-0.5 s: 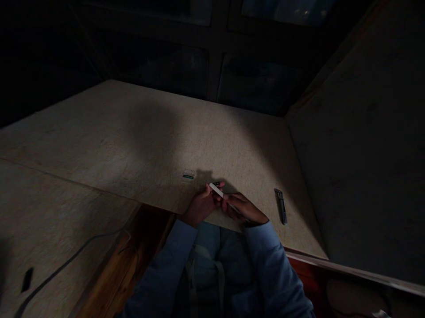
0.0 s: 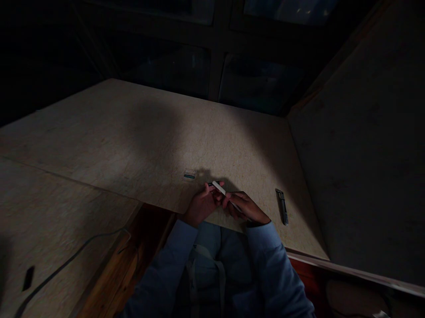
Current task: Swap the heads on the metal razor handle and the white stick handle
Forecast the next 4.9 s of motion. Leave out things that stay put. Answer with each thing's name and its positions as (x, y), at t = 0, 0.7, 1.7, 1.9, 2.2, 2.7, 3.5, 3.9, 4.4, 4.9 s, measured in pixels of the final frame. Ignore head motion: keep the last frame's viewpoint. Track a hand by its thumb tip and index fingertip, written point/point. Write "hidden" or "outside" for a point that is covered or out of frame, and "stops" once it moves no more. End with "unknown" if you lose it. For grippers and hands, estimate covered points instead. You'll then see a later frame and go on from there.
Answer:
white stick handle with dark brush tip: (227, 195) (229, 195) (230, 193) (229, 195) (228, 197) (226, 198) (236, 192) (248, 196) stops
dark razor cartridge: (211, 184) (212, 183) (214, 185) (213, 184) (211, 184) (218, 186) (216, 185) (216, 184) (221, 185) (214, 184)
right hand: (227, 193)/(223, 207) (228, 191)/(221, 204) (228, 191)/(223, 203) (228, 192)/(224, 204) (226, 195)/(223, 207) (225, 197)/(221, 208) (235, 190)/(227, 200) (245, 197)/(237, 201) (248, 196)/(241, 195) (248, 197)/(243, 194)

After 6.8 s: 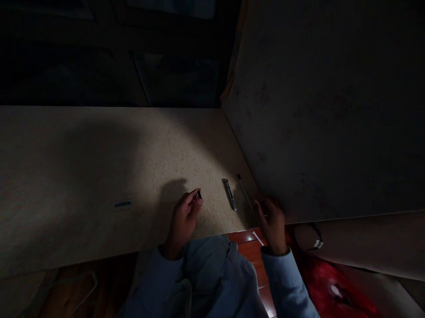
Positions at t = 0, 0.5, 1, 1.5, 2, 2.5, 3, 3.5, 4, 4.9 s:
dark razor cartridge: (199, 194) (256, 190) (255, 192) (254, 194) stops
dark razor cartridge: (123, 204) (123, 204) (123, 204) (123, 204) (123, 204) (123, 204) (125, 207) (167, 209) (188, 213) (230, 219)
clear plastic cartridge case: (123, 202) (123, 202) (123, 202) (123, 202) (123, 202) (123, 202) (124, 204) (167, 209) (191, 206) (230, 200)
left hand: (203, 201)/(201, 191) (269, 194)/(260, 193) (258, 197)/(251, 193) (262, 199)/(252, 192) (197, 201)/(199, 194) (125, 212)/(114, 196) (131, 212)/(122, 196) (173, 218)/(169, 197) (196, 222)/(194, 201) (229, 208)/(230, 189)
right hand: (255, 201)/(253, 197) (235, 229)/(227, 230) (229, 222)/(225, 229) (227, 223)/(225, 229) (227, 224)/(222, 221) (223, 226)/(221, 221) (221, 224)/(221, 219) (186, 219)/(181, 212) (193, 219)/(187, 217) (234, 225)/(229, 221)

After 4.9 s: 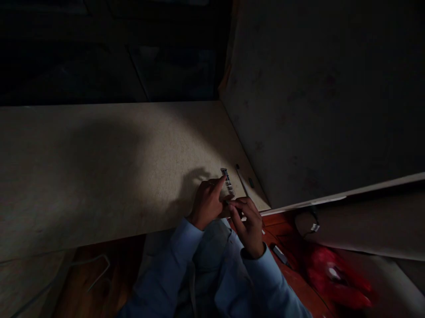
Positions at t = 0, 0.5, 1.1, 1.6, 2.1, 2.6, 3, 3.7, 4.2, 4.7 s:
metal razor handle: (227, 181) hidden hidden (222, 179) (194, 188) (182, 190) (187, 184) (185, 185) (178, 183) (175, 184)
dark razor cartridge: (227, 202) (238, 201) (234, 202) (234, 198) (221, 183) (198, 177) (199, 176) (197, 182) (191, 183) (192, 184)
clear plastic cartridge case: (228, 186) (239, 180) (235, 179) stops
left hand: (227, 194)/(227, 176) (243, 185)/(238, 169) (237, 184)/(233, 171) (225, 181)/(220, 175) (197, 183)/(197, 179) (192, 179)/(194, 177) (197, 179)/(199, 179) (196, 183)/(195, 185) (190, 183)/(186, 188) (187, 185)/(188, 183)
right hand: (231, 207)/(226, 204) (243, 207)/(239, 206) (239, 206)/(235, 206) (239, 201)/(235, 202) (224, 184)/(222, 186) (201, 178)/(200, 179) (201, 178)/(200, 179) (201, 179)/(200, 185) (194, 185)/(192, 181) (195, 186)/(190, 182)

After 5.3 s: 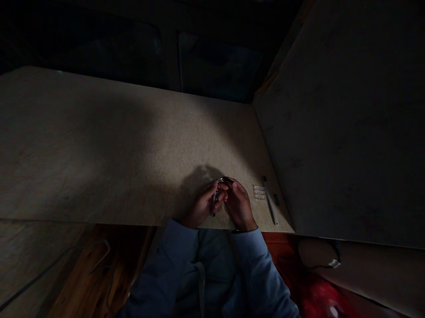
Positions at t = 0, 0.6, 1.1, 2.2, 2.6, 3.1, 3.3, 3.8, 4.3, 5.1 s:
left hand: (217, 183)/(226, 188) (218, 188)/(224, 198) (220, 190)/(225, 200) (223, 192)/(228, 201) (222, 192)/(227, 202) (223, 193)/(225, 203) stops
right hand: (232, 183)/(225, 179) (234, 186)/(224, 181) (233, 190)/(223, 182) (234, 190)/(223, 182) (232, 191)/(222, 182) (231, 193)/(222, 183) (232, 194)/(223, 184) (236, 193)/(227, 181) (234, 192)/(226, 181) (233, 194)/(224, 183)

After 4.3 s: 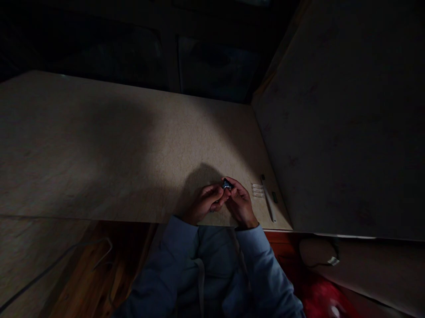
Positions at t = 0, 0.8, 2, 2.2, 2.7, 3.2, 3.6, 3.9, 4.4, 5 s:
metal razor handle: (222, 192) (220, 192) (221, 192) (221, 192) (221, 192) (220, 197) (233, 201) (246, 198) (255, 195) (252, 198)
dark razor cartridge: (228, 184) (226, 185) (228, 183) (228, 184) (229, 183) (229, 182) (237, 183) (245, 178) (249, 175) (247, 178)
left hand: (223, 188)/(227, 195) (224, 190)/(225, 198) (223, 186)/(224, 196) (223, 185)/(224, 196) (223, 185)/(223, 195) (223, 186)/(227, 192) (233, 189)/(233, 196) (248, 186)/(243, 187) (252, 180)/(250, 183) (251, 181)/(247, 185)
right hand: (232, 189)/(224, 179) (230, 191)/(222, 181) (232, 188)/(227, 180) (232, 188)/(227, 181) (232, 187)/(229, 181) (233, 186)/(228, 180) (241, 188)/(236, 181) (252, 206)/(248, 199) (251, 214)/(245, 210) (252, 213)/(246, 209)

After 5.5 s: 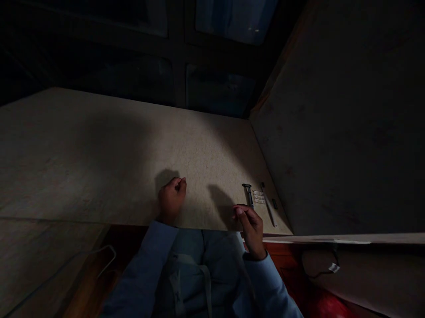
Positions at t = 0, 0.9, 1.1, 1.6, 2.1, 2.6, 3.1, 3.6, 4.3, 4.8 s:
left hand: (185, 180)/(185, 188) (177, 184)/(176, 191) stops
right hand: (238, 209)/(233, 209) (214, 195)/(210, 198) (214, 196)/(210, 198) (213, 196)/(210, 199) (213, 196)/(209, 199) (213, 197)/(210, 199) (213, 196)/(209, 198) (213, 196)/(209, 199) (213, 196)/(209, 198) (241, 210)/(237, 211)

